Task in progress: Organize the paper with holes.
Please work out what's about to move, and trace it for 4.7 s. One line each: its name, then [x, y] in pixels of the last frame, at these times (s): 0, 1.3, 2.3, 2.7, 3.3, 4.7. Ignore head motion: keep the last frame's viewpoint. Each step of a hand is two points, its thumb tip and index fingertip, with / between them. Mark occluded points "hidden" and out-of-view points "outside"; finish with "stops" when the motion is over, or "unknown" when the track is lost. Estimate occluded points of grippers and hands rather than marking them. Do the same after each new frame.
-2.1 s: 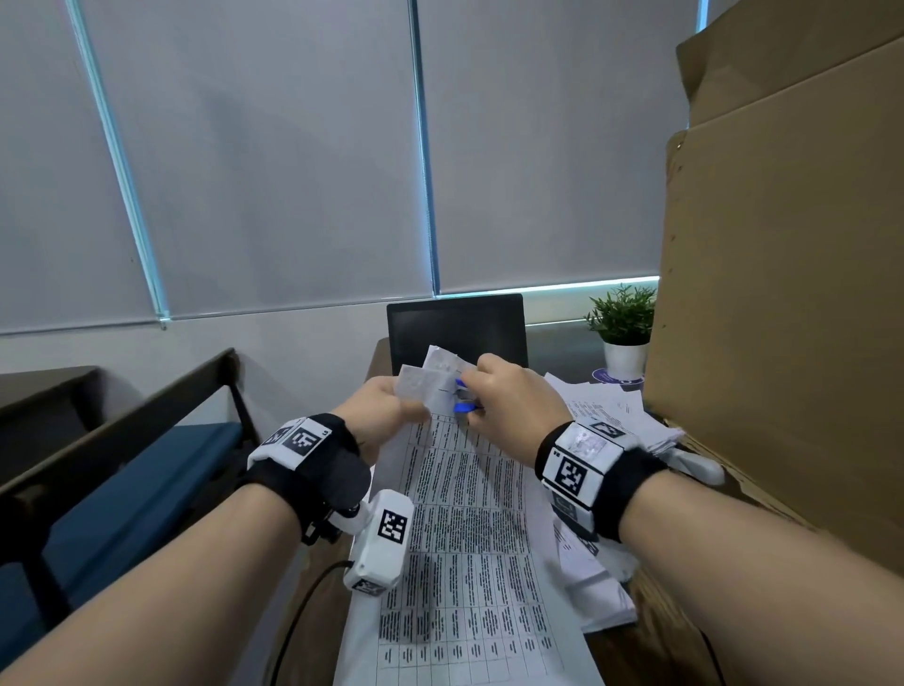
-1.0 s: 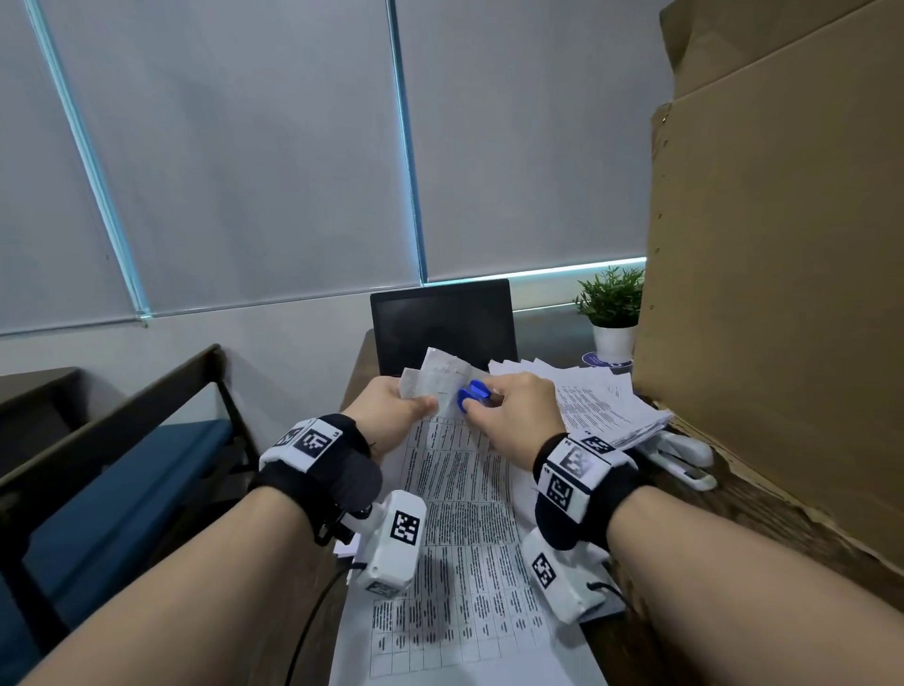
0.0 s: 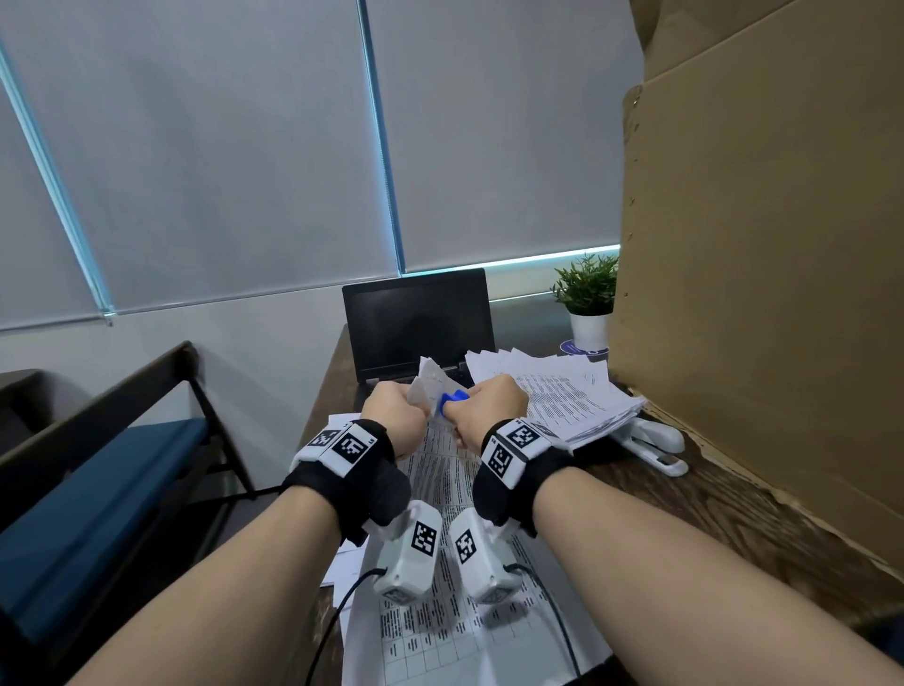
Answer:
blue staple remover: [452, 402] [588, 486] [427, 405] [414, 402] [465, 386] [523, 454]
printed paper set with table: [452, 516] [455, 533] [449, 532] [448, 535] [453, 538] [418, 535]
left hand: [421, 405]/[432, 422] [412, 413]/[423, 429] [393, 403]/[399, 414] [396, 396]/[405, 412] [397, 400]/[408, 413] [354, 422]/[337, 425]
right hand: [439, 410]/[449, 416] [595, 497]/[603, 478] [425, 411]/[430, 398] [411, 407]/[414, 389] [459, 391]/[482, 411] [513, 459]/[534, 460]

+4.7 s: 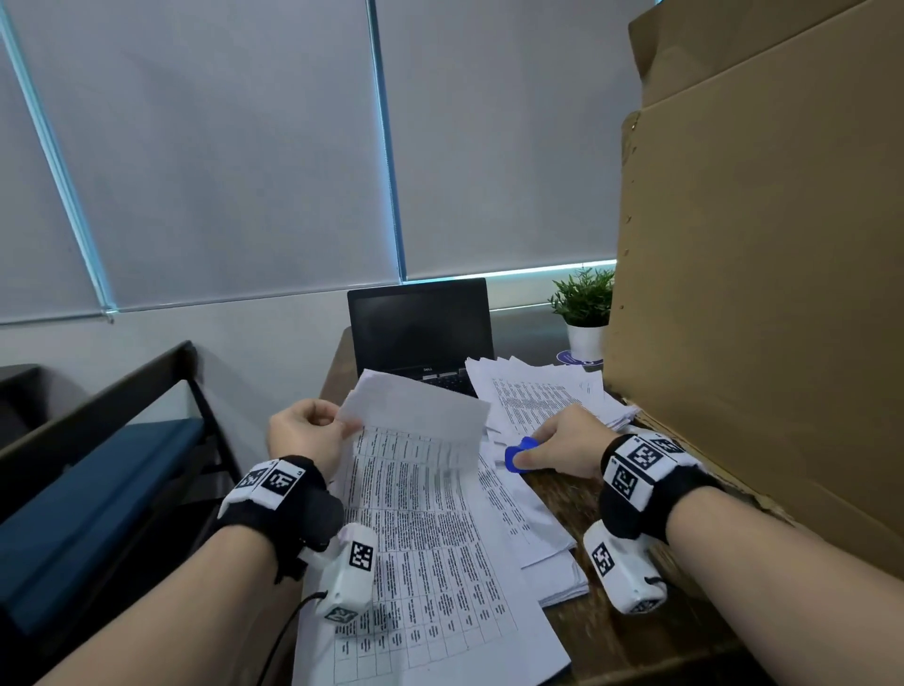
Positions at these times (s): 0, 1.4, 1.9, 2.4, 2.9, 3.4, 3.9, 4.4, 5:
blue staple remover: [520, 454] [538, 349] [588, 288] [547, 278] [492, 348] [472, 355] [430, 341] [431, 341] [437, 352]
printed paper set with table: [420, 528] [474, 420] [562, 314] [511, 315] [431, 428] [421, 469] [438, 492] [445, 495] [454, 515]
printed paper sheet: hidden [500, 285] [534, 383] [550, 402] stops
left hand: [360, 419]/[344, 421] [391, 443]/[395, 452] [473, 415]/[472, 419] [468, 364]/[417, 352] [347, 346]/[350, 353] [352, 371]/[366, 362] [394, 351]/[420, 356] [402, 354]/[429, 361] [404, 344]/[423, 374]
right hand: [511, 458]/[530, 460] [528, 353]/[538, 353] [574, 296]/[587, 279] [535, 287]/[542, 269] [489, 359]/[491, 346] [458, 375]/[466, 352] [425, 349]/[435, 341] [430, 352]/[433, 334] [421, 357]/[441, 366]

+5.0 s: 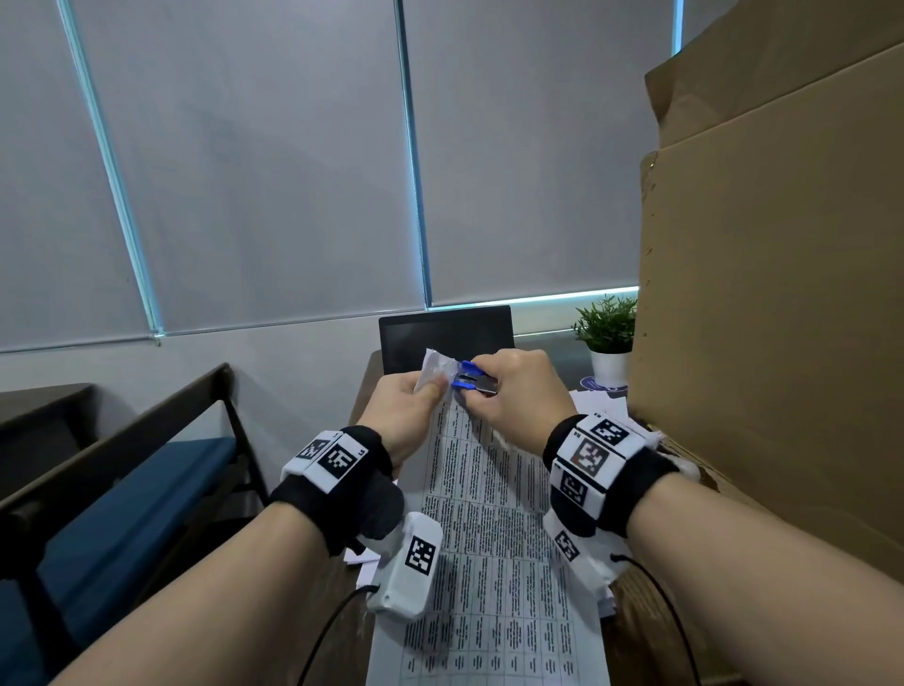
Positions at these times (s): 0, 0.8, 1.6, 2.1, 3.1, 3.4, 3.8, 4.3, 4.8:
blue staple remover: [472, 378] [480, 414] [534, 427] [622, 533] [571, 480] [550, 461] [579, 401] [606, 433] [525, 495]
printed paper set with table: [487, 530] [499, 558] [496, 571] [492, 580] [478, 506] [485, 473] [543, 421] [564, 418] [564, 423]
printed paper set with table: [524, 529] [524, 529] [524, 529] [524, 529] [524, 529] [524, 529] [524, 529] [524, 529] [485, 514]
left hand: [441, 370]/[459, 398] [462, 403]/[465, 439] [441, 413]/[444, 437] [450, 438]/[446, 452] [390, 392]/[389, 398] [392, 392]/[389, 403] [469, 488]/[458, 473] [523, 446]/[517, 445] [439, 528]/[424, 517]
right hand: [457, 382]/[475, 390] [476, 419]/[483, 431] [532, 428]/[552, 445] [619, 547]/[628, 516] [562, 483]/[565, 478] [551, 471]/[549, 468] [575, 399]/[580, 405] [597, 436]/[607, 442] [521, 502]/[541, 501]

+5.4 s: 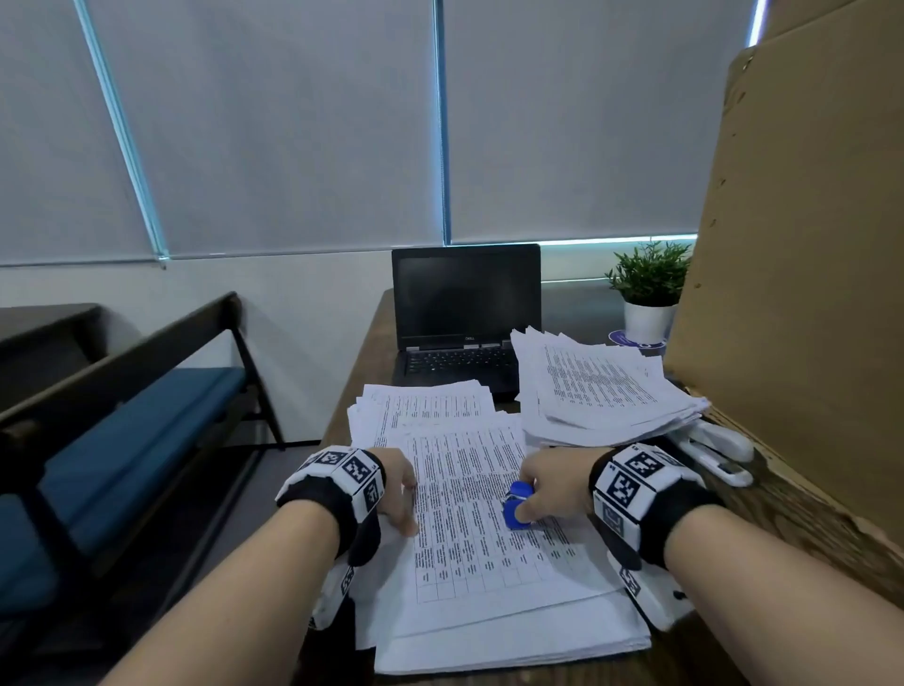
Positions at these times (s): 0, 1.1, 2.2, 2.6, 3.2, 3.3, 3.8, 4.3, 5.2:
blue staple remover: [517, 504] [497, 501] [475, 453] [437, 408] [432, 409] [433, 408] [437, 411] [459, 406] [634, 518]
printed paper set with table: [473, 502] [466, 542] [466, 537] [468, 531] [473, 532] [476, 532] [473, 543] [457, 545] [483, 567]
left hand: [415, 528]/[411, 476] [385, 458]/[369, 426] [401, 441]/[424, 429] [400, 401]/[434, 416] [410, 396]/[446, 409] [413, 397]/[448, 413] [421, 412]/[446, 435] [416, 420]/[423, 429] [408, 446]/[418, 434]
right hand: [512, 513]/[533, 496] [492, 515]/[510, 490] [465, 472]/[473, 452] [425, 427]/[441, 409] [429, 419]/[441, 407] [426, 418]/[440, 406] [429, 416]/[440, 407] [451, 405]/[452, 434] [632, 539]/[650, 515]

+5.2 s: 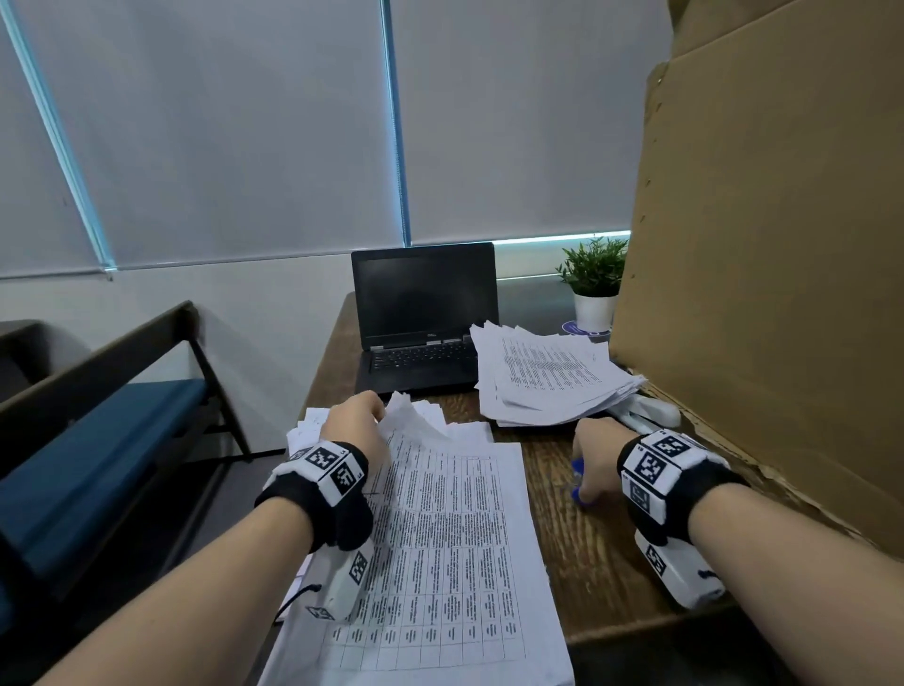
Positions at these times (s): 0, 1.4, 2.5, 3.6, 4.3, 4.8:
blue staple remover: [578, 480] [412, 414] [418, 406] [424, 391] [562, 457] [568, 481]
printed paper set with table: [445, 530] [436, 531] [435, 527] [424, 509] stops
left hand: [374, 431]/[382, 420] [388, 408]/[395, 415] [400, 388]/[401, 412] [391, 382]/[398, 408] [359, 415]/[370, 407] [344, 411]/[348, 417]
right hand: [577, 498]/[591, 476] [409, 420]/[422, 411] [409, 407]/[419, 410] [426, 391]/[440, 406] [561, 468]/[574, 460] [569, 499]/[582, 468]

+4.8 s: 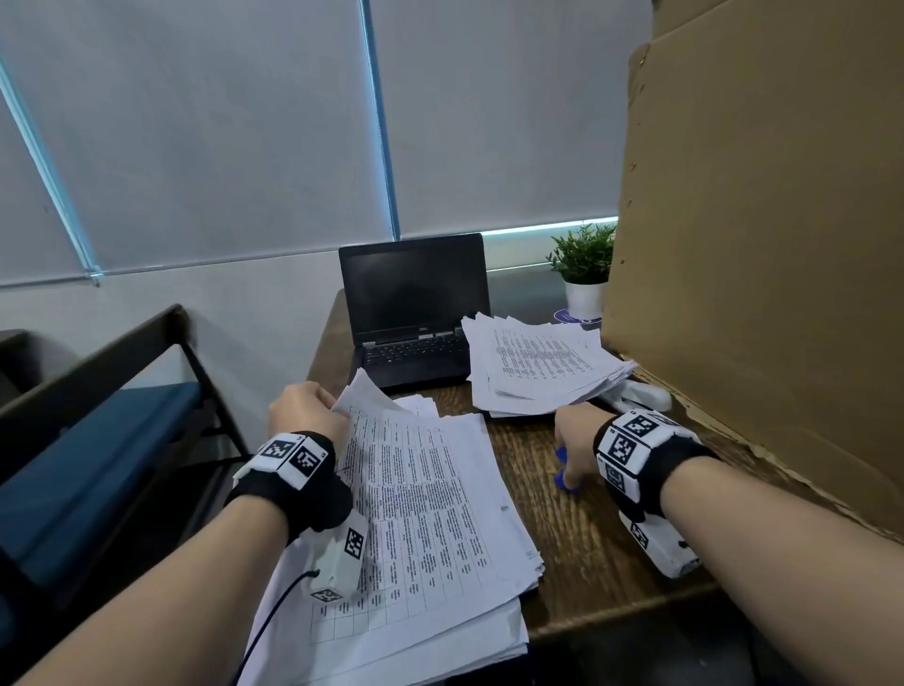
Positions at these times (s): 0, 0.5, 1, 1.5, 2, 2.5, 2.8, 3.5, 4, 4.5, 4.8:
blue staple remover: [561, 468] [496, 438] [439, 383] [458, 402] [497, 352] [576, 345] [566, 348] [441, 465] [445, 461] [434, 413] [421, 370]
printed paper set with table: [417, 502] [395, 485] [356, 428] [380, 401] [436, 322] [531, 347] [530, 352] [521, 362] stops
printed paper set with table: hidden hidden [426, 523] [426, 523] [426, 523] [426, 523] [426, 523] [386, 516] [389, 512] [375, 491] [368, 494]
left hand: [333, 409]/[338, 414] [329, 394]/[324, 402] [283, 327]/[288, 346] [310, 372]/[317, 379] [376, 445]/[377, 444] [480, 390]/[487, 393] [456, 408]/[455, 414] [325, 478]/[295, 462] [324, 462]/[318, 460] [309, 387]/[321, 392] [320, 388]/[333, 376]
right hand: [562, 486]/[574, 455] [486, 448]/[511, 444] [429, 388]/[435, 383] [449, 408]/[455, 396] [486, 351]/[494, 349] [562, 343]/[576, 352] [554, 348]/[572, 359] [431, 466]/[459, 468] [436, 465]/[455, 465] [425, 420]/[443, 416] [409, 382]/[423, 372]

